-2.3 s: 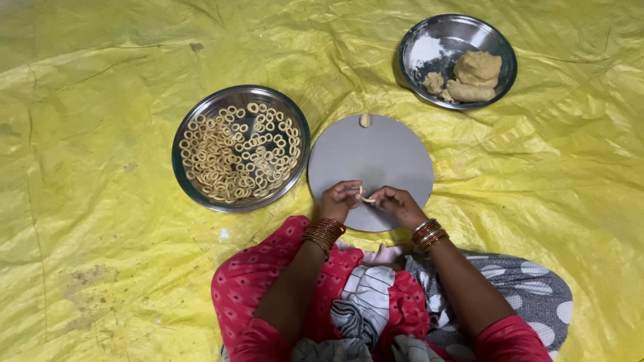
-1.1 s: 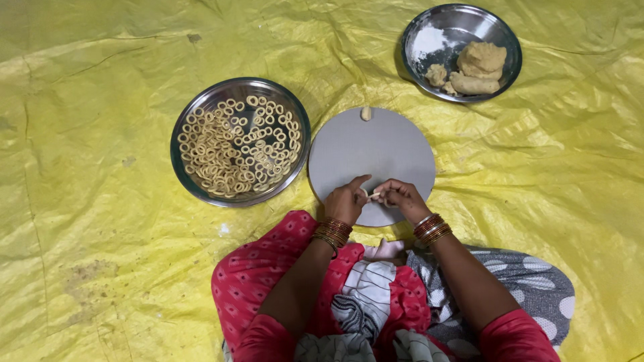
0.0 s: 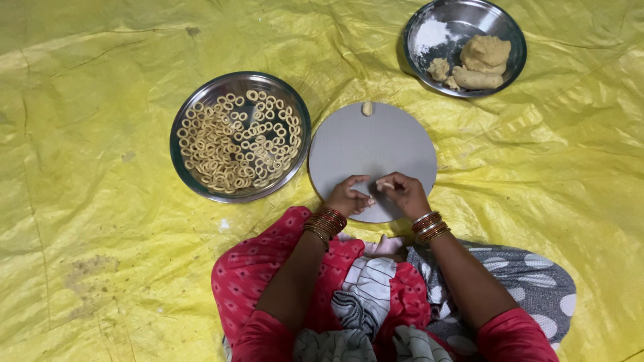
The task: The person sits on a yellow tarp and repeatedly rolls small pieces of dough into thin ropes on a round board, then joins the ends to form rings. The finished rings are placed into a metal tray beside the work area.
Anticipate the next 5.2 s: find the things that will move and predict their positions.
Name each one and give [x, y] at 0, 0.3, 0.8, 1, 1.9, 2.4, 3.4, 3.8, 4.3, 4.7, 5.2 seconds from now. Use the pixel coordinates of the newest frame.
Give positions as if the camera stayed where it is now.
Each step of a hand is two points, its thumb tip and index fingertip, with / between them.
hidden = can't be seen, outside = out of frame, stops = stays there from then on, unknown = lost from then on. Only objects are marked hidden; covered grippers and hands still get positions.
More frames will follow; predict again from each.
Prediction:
thin dough rope: [385, 185] [391, 180] [383, 179] [383, 178] [391, 183] [390, 183] [372, 188] [372, 188] [374, 173] [375, 173] [376, 180]
small dough ring: [370, 201] [374, 199] [371, 199] [370, 198] [277, 145] hidden hidden hidden hidden hidden hidden
left hand: [372, 202]/[369, 179] [371, 197]/[370, 179] [372, 201]/[369, 183] [372, 201]/[368, 182] [289, 145]/[276, 134] [267, 167]/[255, 150] [332, 187]/[335, 172] [325, 184]/[319, 162] [329, 184]/[326, 174] [329, 190]/[326, 180] [331, 187]/[327, 172]
right hand: [383, 188]/[380, 183] [390, 183]/[389, 173] [387, 181]/[387, 174] [387, 181]/[388, 174] [398, 177]/[398, 170] [391, 198]/[404, 193] [398, 189]/[399, 176] [367, 207]/[388, 171] [358, 193]/[384, 161] [364, 173]/[393, 146] [342, 216]/[350, 175]

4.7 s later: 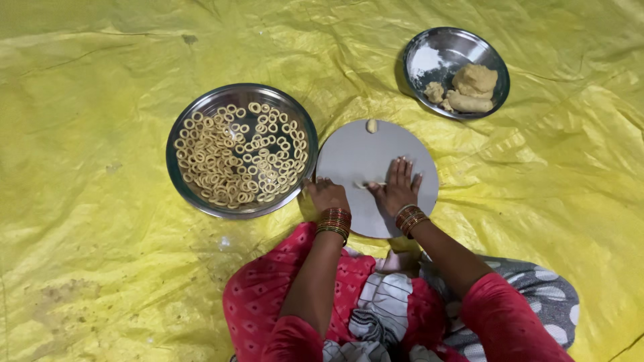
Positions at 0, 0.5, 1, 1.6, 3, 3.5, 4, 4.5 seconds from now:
thin dough rope: [378, 184] [386, 190] [386, 190] [372, 178] [382, 185] [391, 181] [397, 181] [399, 181]
left hand: [337, 199]/[332, 189] [338, 196]/[331, 182] [335, 198]/[331, 185] [335, 195]/[330, 181] [334, 193]/[330, 182] [334, 190]/[330, 174] stops
right hand: [370, 184]/[396, 160] [351, 225]/[360, 185] [348, 226]/[356, 188] [358, 191]/[379, 159] [369, 198]/[398, 172] [381, 193]/[410, 167] [389, 193]/[419, 171] [395, 199]/[422, 174]

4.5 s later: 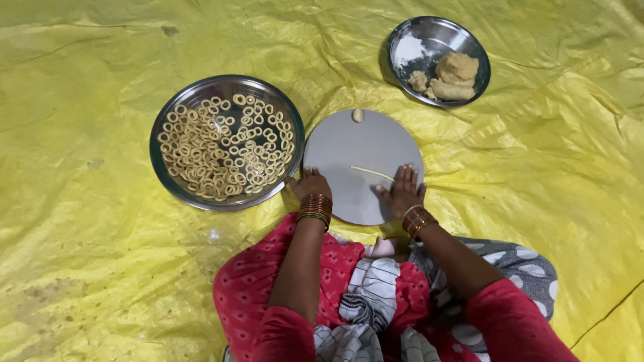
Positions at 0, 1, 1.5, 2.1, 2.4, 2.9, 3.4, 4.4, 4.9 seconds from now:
thin dough rope: [380, 174] [371, 192] [370, 193] [369, 191] [368, 190] [373, 197] [372, 194] [368, 197] [365, 190]
right hand: [377, 191]/[402, 167] [348, 217]/[369, 185] [346, 217]/[371, 188] [355, 216]/[375, 191] [355, 221]/[376, 188] [337, 220]/[357, 188] [339, 214]/[357, 181] [378, 231]/[397, 198] [354, 217]/[376, 186]

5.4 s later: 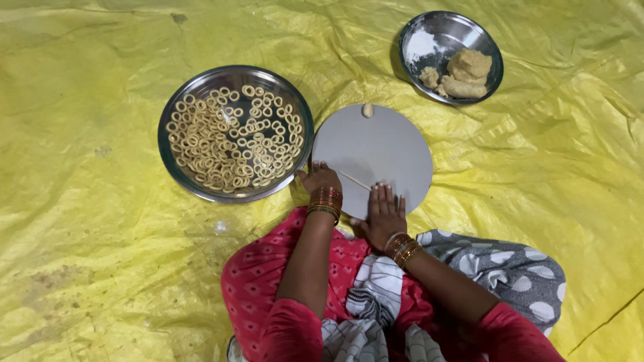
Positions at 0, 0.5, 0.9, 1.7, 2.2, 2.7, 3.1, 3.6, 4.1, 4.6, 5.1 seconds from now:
thin dough rope: [366, 187] [386, 167] [388, 168] [382, 181] [382, 177] [376, 183] [377, 182] [390, 164] [383, 163] [371, 171] [366, 178]
left hand: [326, 178]/[320, 160] [328, 177]/[321, 160] [327, 177]/[321, 160] [327, 176]/[320, 161] [328, 177]/[321, 162] [326, 176]/[319, 160] [327, 175]/[320, 159] [327, 174]/[320, 159] [375, 186]/[366, 175] [373, 194]/[371, 187] [371, 195]/[371, 178]
right hand: [354, 216]/[377, 184] [419, 170]/[446, 157] [388, 183]/[416, 161] [381, 212]/[406, 184] [374, 212]/[397, 180] [362, 216]/[384, 187] [361, 218]/[383, 186] [428, 176]/[432, 168] [404, 188]/[403, 187] [393, 193]/[386, 185] [377, 194]/[375, 176]

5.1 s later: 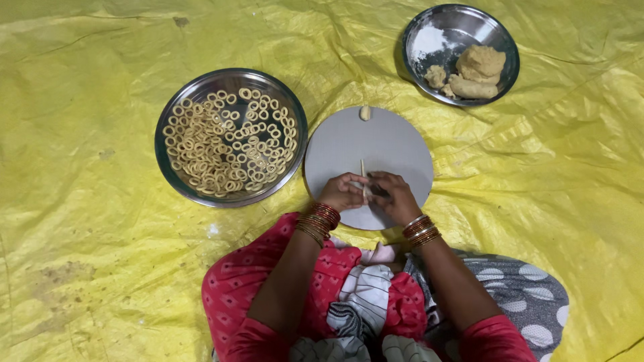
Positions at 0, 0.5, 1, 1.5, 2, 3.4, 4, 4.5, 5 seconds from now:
thin dough rope: [363, 182] [366, 186] [373, 191] [372, 195] [377, 186] [382, 188] [372, 188] [381, 181] [379, 179]
small dough ring: hidden hidden hidden [368, 185] [350, 173] hidden hidden hidden hidden
left hand: [364, 200]/[366, 182] [357, 180]/[357, 166] [362, 183]/[369, 168] [365, 187]/[377, 167] [346, 176]/[345, 157] [281, 148]/[283, 139] [367, 208]/[371, 177] [360, 195]/[362, 176] [367, 201]/[370, 188]
right hand: [371, 200]/[369, 181] [369, 200]/[364, 193] [377, 191]/[368, 187] [375, 193]/[367, 193] [380, 185]/[377, 172] [383, 183]/[384, 176] [377, 186]/[373, 178] [390, 178]/[387, 170] [394, 174]/[392, 169]

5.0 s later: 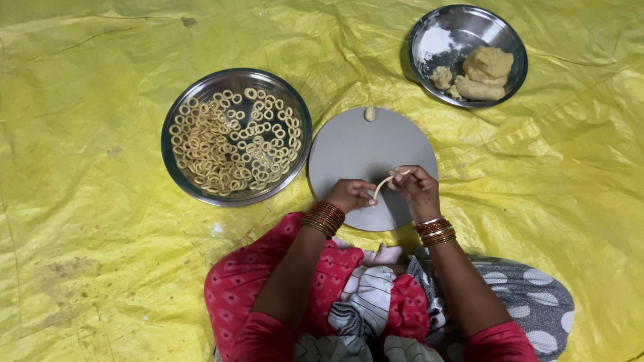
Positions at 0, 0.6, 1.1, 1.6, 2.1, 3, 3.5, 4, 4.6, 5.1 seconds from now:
thin dough rope: [386, 180] [370, 190] [372, 190] [375, 190] [376, 194] [376, 196] hidden hidden [383, 194] [384, 193]
left hand: [373, 202]/[377, 189] [365, 187]/[369, 170] [368, 184]/[369, 165] [370, 190]/[372, 173] [367, 196]/[371, 173] [367, 185]/[363, 164] [366, 184]/[367, 168] [364, 188]/[367, 171] [367, 186]/[364, 171] [364, 189]/[361, 172]
right hand: [402, 175]/[399, 170] [379, 193]/[374, 190] [379, 192]/[371, 186] [384, 190]/[379, 189] [384, 192]/[380, 188] [381, 191]/[371, 188] [380, 191]/[375, 189] [382, 191]/[377, 188] [386, 185]/[377, 185] [385, 185]/[377, 184]

